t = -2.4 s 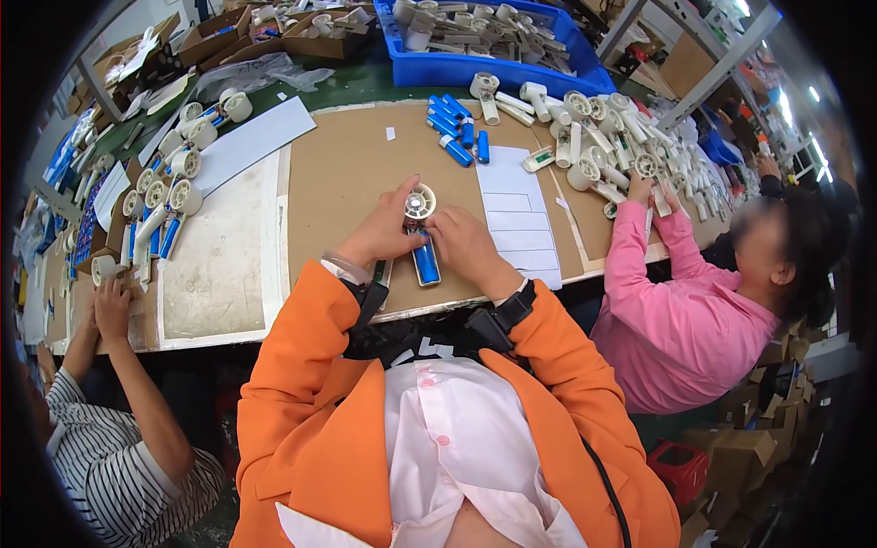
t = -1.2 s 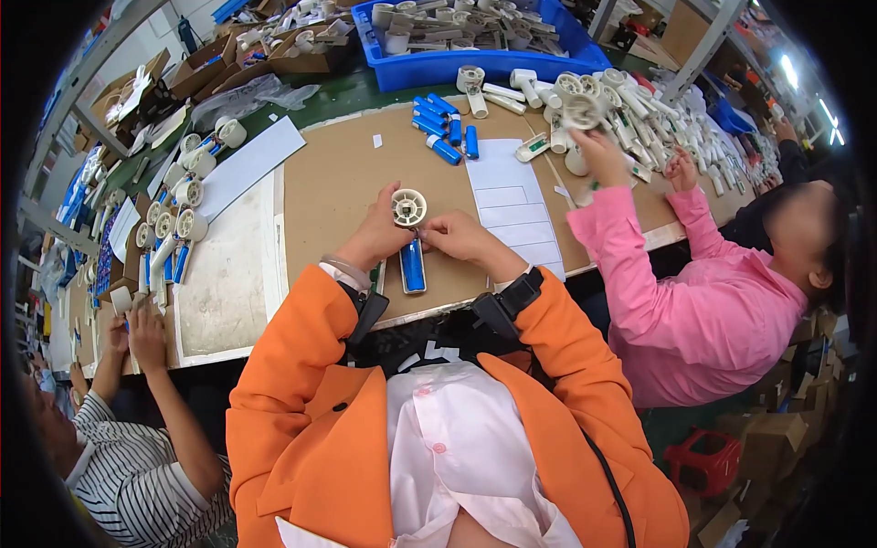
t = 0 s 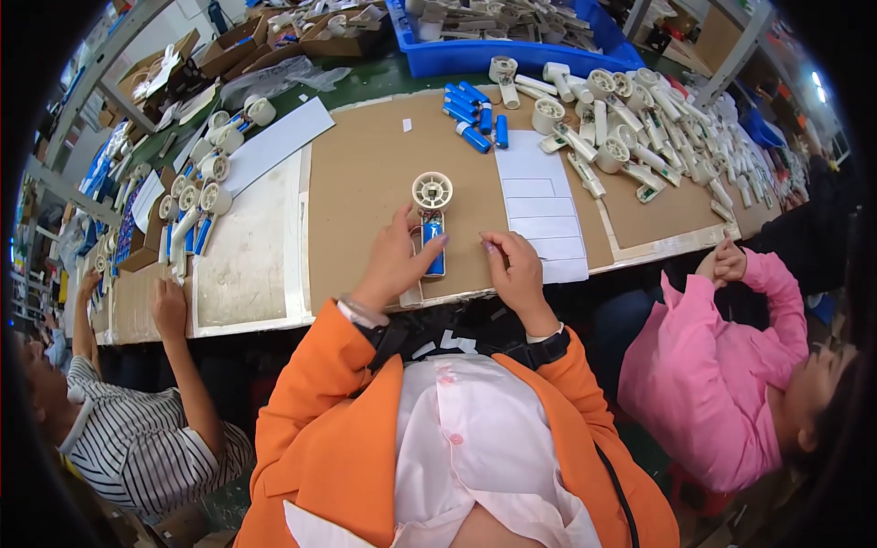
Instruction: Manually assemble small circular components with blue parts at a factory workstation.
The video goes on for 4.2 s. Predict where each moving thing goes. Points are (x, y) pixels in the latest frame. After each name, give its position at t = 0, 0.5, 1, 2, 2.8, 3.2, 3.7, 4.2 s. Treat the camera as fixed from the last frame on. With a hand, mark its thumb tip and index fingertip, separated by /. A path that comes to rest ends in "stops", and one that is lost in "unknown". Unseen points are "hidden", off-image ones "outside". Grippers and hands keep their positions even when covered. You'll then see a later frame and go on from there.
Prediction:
white fan housing with blue battery: (433, 219) (324, 220) (207, 216) stops
white fan housing with round head: (560, 127) (560, 127) (560, 127) (561, 133) (415, 199) (433, 209) stops
white handle cover with green circuit board: hidden hidden hidden hidden (419, 274) (400, 240) (393, 263) (392, 265)
left hand: (435, 244)/(407, 205) (330, 248)/(318, 226) (260, 249)/(238, 222) (406, 293)/(401, 252) (435, 283)/(421, 224) (394, 250)/(391, 223) (402, 278)/(398, 251) (405, 286)/(402, 257)
right hand: (492, 246)/(489, 237) (491, 257)/(486, 250) (488, 257)/(486, 251) (571, 154)/(575, 135) (417, 226)/(433, 198) (434, 240)/(452, 210) (473, 195)/(489, 187) (465, 158)/(477, 149)

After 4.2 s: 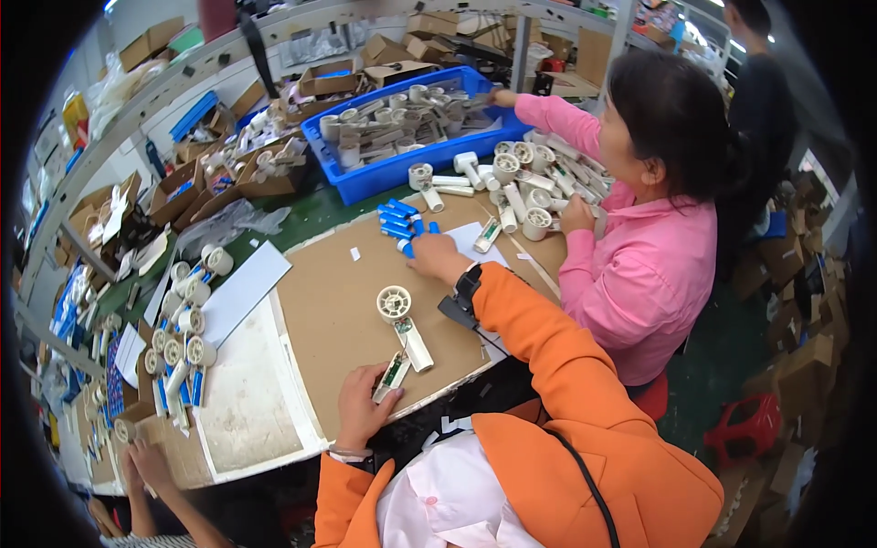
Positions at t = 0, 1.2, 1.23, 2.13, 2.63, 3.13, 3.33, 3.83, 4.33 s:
white handle cover with green circuit board: (391, 377) hidden hidden (433, 347) stops
blue cylindrical battery: (408, 248) (412, 332) (420, 332) (467, 330) (455, 340) (442, 351) (453, 345) (446, 346) (454, 336)
left hand: (399, 392)/(389, 368) (395, 351)/(411, 340) (396, 345)/(412, 334) (452, 344)/(464, 342) (447, 360)/(452, 352) (440, 369)/(446, 364) (449, 361)/(453, 358) (437, 370)/(441, 353) (440, 362)/(439, 361)
right hand: (414, 265)/(421, 254) (444, 342)/(443, 322) (445, 339)/(442, 324) (464, 314)/(450, 327) (452, 320)/(443, 335) (429, 335)/(419, 339) (440, 334)/(431, 337) (442, 331)/(430, 330) (453, 324)/(443, 322)

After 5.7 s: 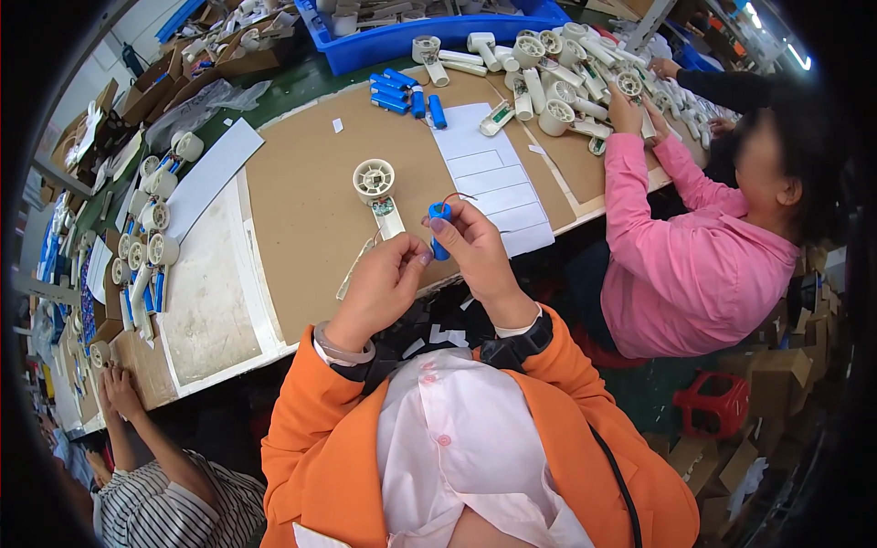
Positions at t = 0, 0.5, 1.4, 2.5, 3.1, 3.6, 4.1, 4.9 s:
blue cylindrical battery: (440, 230) (432, 224) (443, 210) (429, 231) (415, 248) (424, 267) (407, 232) (402, 229)
left hand: (424, 258)/(422, 259) (425, 251)/(420, 251) (411, 238)/(412, 247) (432, 247)/(419, 236) (414, 244)/(407, 231) (423, 264)/(417, 251) (391, 227)/(354, 183) (382, 219)/(364, 174)
right hand: (433, 223)/(431, 215) (426, 224)/(422, 214) (453, 182)/(428, 181) (436, 212)/(411, 212) (437, 259)/(444, 198) (437, 298)/(424, 232) (426, 258)/(398, 205) (421, 253)/(395, 205)

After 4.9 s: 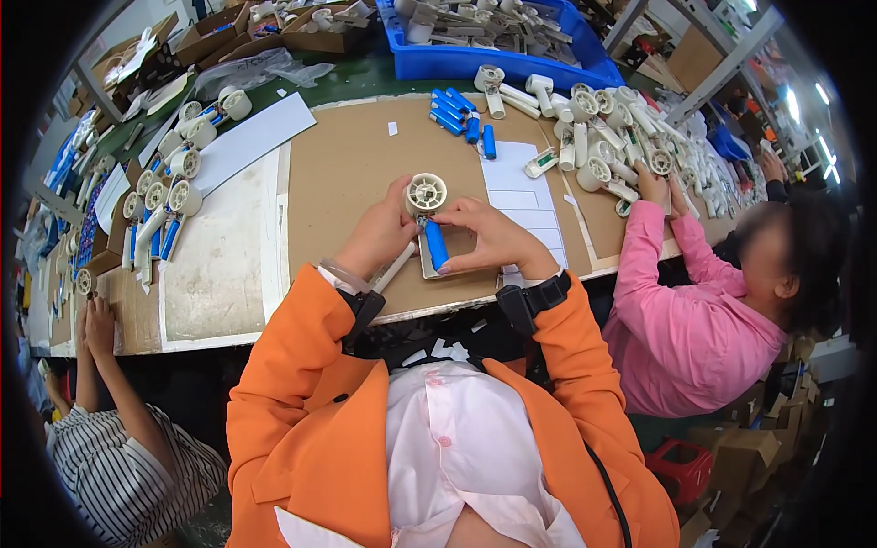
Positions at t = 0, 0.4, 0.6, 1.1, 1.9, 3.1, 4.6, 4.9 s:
left hand: (416, 230)/(408, 183) (415, 229)/(409, 182) (414, 228)/(409, 181) (430, 233)/(409, 194) (434, 229)/(415, 217) (444, 227)/(420, 229) stops
right hand: (448, 271)/(434, 220) (443, 274)/(436, 226) (442, 274)/(435, 227) (443, 265)/(440, 218) (437, 260)/(434, 214) (469, 209)/(469, 220) (458, 214)/(461, 211) (455, 213)/(457, 218)

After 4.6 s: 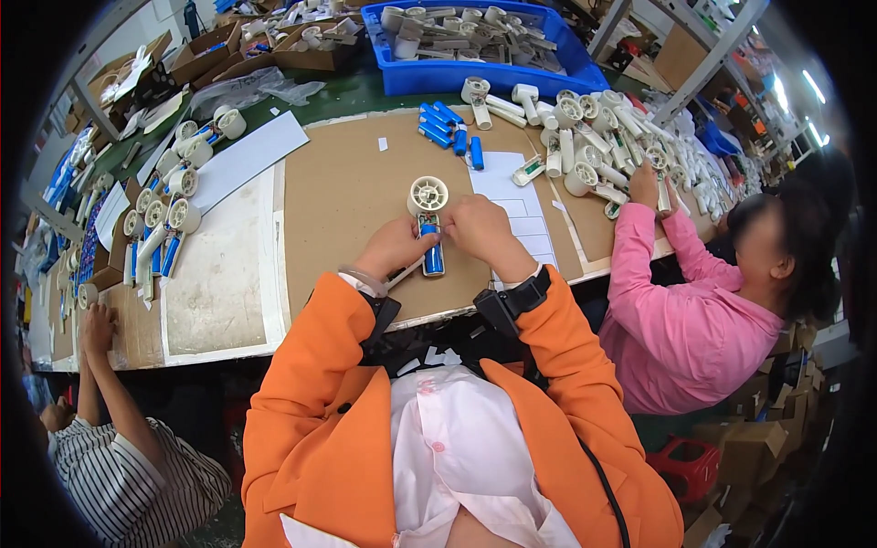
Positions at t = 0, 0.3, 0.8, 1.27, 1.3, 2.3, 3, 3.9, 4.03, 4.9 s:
white fan housing with round head: (429, 223) (428, 223) (428, 223) (427, 224) (428, 224) (427, 222) (428, 223) (428, 224) (427, 223) (406, 220)
blue cylindrical battery: (432, 251) (431, 251) (432, 251) (432, 250) (433, 250) (432, 249) (434, 249) (434, 251) (433, 250) (397, 236)
left hand: (437, 237)/(416, 243) (438, 239)/(416, 242) (438, 240)/(417, 242) (438, 237)/(416, 246) (438, 237)/(416, 246) (438, 236)/(422, 241) (440, 236)/(422, 242) (438, 237)/(420, 240) (440, 237)/(422, 241) (401, 250)/(381, 235)
right hand: (449, 224)/(452, 221) (446, 224)/(448, 228) (439, 218)/(437, 219) (441, 219)/(438, 217) (441, 220)/(438, 217) (443, 219)/(440, 214) (446, 218)/(445, 214) (447, 221)/(443, 216) (446, 222)/(442, 217) (480, 265)/(482, 254)

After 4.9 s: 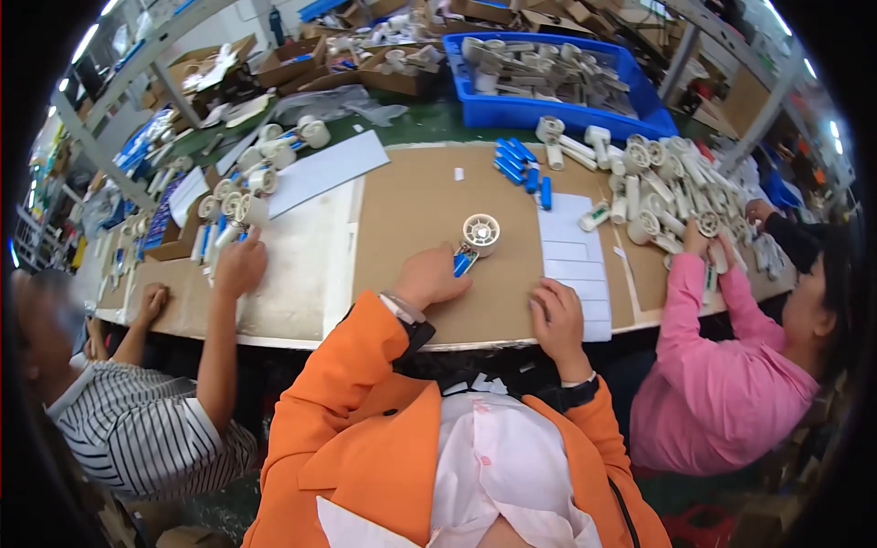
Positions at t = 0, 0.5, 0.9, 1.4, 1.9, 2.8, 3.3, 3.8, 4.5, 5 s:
white fan housing with round head: (471, 249) (254, 245) (267, 245) stops
blue cylindrical battery: (460, 263) (263, 259) (271, 265) stops
white fan housing with round head: (634, 177) (634, 177) (634, 177) (634, 177) (624, 185) (530, 232) (460, 253) (447, 262) (457, 262) (466, 267)
white handle cover with green circuit board: hidden hidden hidden hidden hidden (535, 258) (515, 299) (480, 289) (487, 290) (473, 295)
left hand: (463, 277)/(446, 261) (261, 269)/(252, 254) (365, 259)/(346, 218) (419, 263)/(396, 201) (417, 259)/(393, 204) (411, 249)/(392, 200) (461, 273)/(470, 271) (450, 279)/(446, 271) (463, 293)/(456, 266) (455, 299)/(457, 267)
right hand: (536, 301)/(539, 291) (526, 305)/(527, 298) (526, 308)/(529, 301) (591, 244)/(599, 228) (638, 188)/(647, 172) (525, 257)/(544, 240) (461, 283)/(479, 252) (474, 312)/(494, 271) (499, 303)/(511, 293) (478, 314)/(487, 294)

